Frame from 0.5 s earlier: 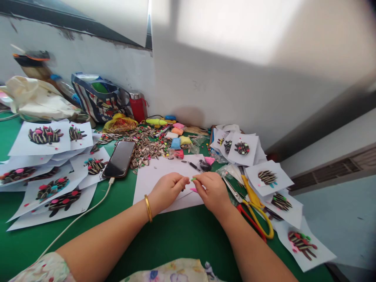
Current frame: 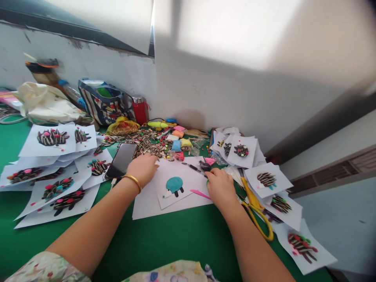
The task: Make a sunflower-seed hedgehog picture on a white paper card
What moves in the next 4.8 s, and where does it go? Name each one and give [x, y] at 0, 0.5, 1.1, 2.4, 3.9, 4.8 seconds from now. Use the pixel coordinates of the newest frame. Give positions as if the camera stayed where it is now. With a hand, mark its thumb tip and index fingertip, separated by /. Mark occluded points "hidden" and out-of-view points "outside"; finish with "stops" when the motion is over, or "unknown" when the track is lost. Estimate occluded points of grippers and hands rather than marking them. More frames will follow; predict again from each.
white card with blue clay hedgehog: [175, 189] [175, 189] [175, 189] [175, 189] [176, 187] [177, 196]
handful of sunflower seeds: hidden hidden hidden [146, 134] [140, 140] [146, 166]
left hand: [158, 165]/[156, 162] [150, 152]/[152, 148] [154, 143]/[152, 139] [144, 125]/[145, 128] [138, 135]/[139, 133] [146, 157]/[146, 155]
right hand: [211, 180]/[206, 175] [198, 183]/[194, 182] [197, 184]/[193, 182] [199, 186]/[196, 186] [192, 196]/[188, 190] [190, 186]/[184, 184]

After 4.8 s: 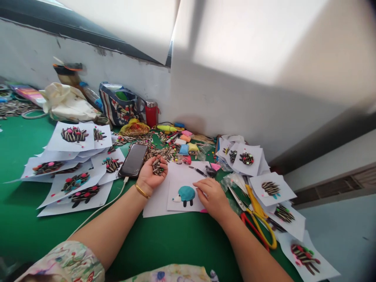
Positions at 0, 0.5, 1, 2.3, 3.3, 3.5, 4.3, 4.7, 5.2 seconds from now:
handful of sunflower seeds: [157, 167] [161, 170] [160, 169] [158, 171] [170, 174] stops
single sunflower seed: hidden hidden hidden hidden [186, 189] [193, 184] [184, 193] stops
left hand: [158, 158]/[158, 156] [162, 160]/[161, 159] [160, 159]/[160, 158] [162, 160]/[162, 159] [172, 165]/[172, 164] [172, 164]/[173, 163] unknown
right hand: [199, 189]/[193, 186] [180, 175]/[175, 174] [171, 169]/[165, 169] [158, 168]/[157, 170] [191, 189]/[187, 190] [197, 186]/[193, 184] [189, 192]/[186, 194] stops

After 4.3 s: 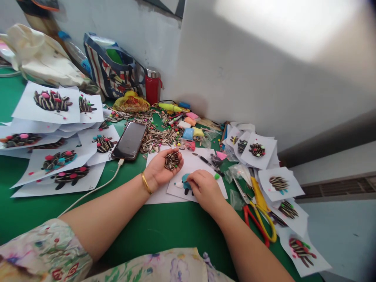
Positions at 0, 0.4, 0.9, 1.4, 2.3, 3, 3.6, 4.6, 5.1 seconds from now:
single sunflower seed: hidden hidden hidden hidden [187, 163] [185, 180] stops
right hand: [190, 181]/[187, 183] [189, 181]/[186, 183] [189, 182]/[186, 183] [189, 174]/[186, 173] [190, 164]/[188, 165] [189, 179]/[185, 180] [189, 180]/[183, 181] [188, 184]/[186, 180] [187, 183]/[184, 181]

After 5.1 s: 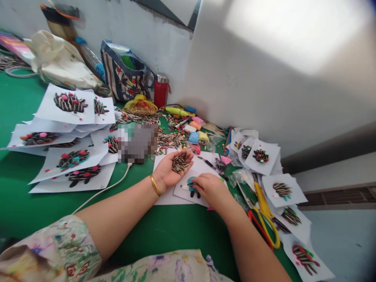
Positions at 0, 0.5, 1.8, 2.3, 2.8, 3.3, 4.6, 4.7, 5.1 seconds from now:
handful of sunflower seeds: [180, 163] [183, 165] [181, 164] [181, 164] [181, 164] [181, 164] [185, 168] [184, 167] [181, 165]
single sunflower seed: hidden [194, 168] [192, 180] [191, 181] [191, 182] [191, 182] hidden hidden hidden
single sunflower seed: hidden hidden hidden hidden hidden hidden [197, 163] [200, 160] [196, 176]
left hand: [181, 154]/[184, 151] [185, 156]/[191, 152] [183, 156]/[188, 151] [183, 156]/[187, 152] [183, 156]/[187, 151] [183, 155]/[188, 151] [187, 157]/[195, 154] [185, 156]/[193, 152] [182, 155]/[189, 151]
right hand: [193, 185]/[190, 183] [198, 172]/[194, 168] [197, 179]/[191, 179] [197, 180]/[189, 181] [195, 180]/[189, 182] [196, 179]/[189, 181] [201, 168]/[196, 165] [205, 168]/[199, 163] [198, 175]/[194, 175]

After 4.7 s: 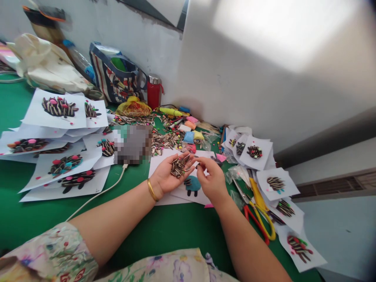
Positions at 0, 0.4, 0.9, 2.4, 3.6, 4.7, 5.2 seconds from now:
single sunflower seed: [195, 159] [192, 175] [189, 177] [187, 180] hidden hidden hidden
left hand: [180, 156]/[188, 152] [177, 155]/[184, 151] [177, 155]/[184, 151] [177, 156]/[184, 152] [183, 158]/[192, 154] [183, 158]/[193, 155] [182, 158]/[187, 161]
right hand: [200, 167]/[194, 163] [194, 174]/[190, 174] [193, 176]/[188, 176] [193, 177]/[186, 180] [192, 167]/[187, 162] [189, 168]/[185, 166] [181, 168]/[180, 168]

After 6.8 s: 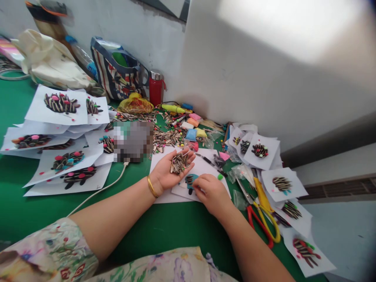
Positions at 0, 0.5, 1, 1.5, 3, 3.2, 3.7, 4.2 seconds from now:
single sunflower seed: hidden hidden hidden hidden hidden [192, 153] [194, 188] [193, 185]
left hand: [178, 152]/[187, 148] [178, 152]/[187, 149] [178, 152]/[188, 149] [178, 152]/[188, 149] [184, 156]/[185, 157] [180, 153]/[188, 150] stops
right hand: [196, 187]/[193, 189] [194, 186]/[192, 188] [194, 186]/[191, 188] [193, 186]/[191, 187] [182, 158]/[182, 161] [198, 162]/[191, 159] [198, 189]/[195, 191] [197, 188]/[193, 189]

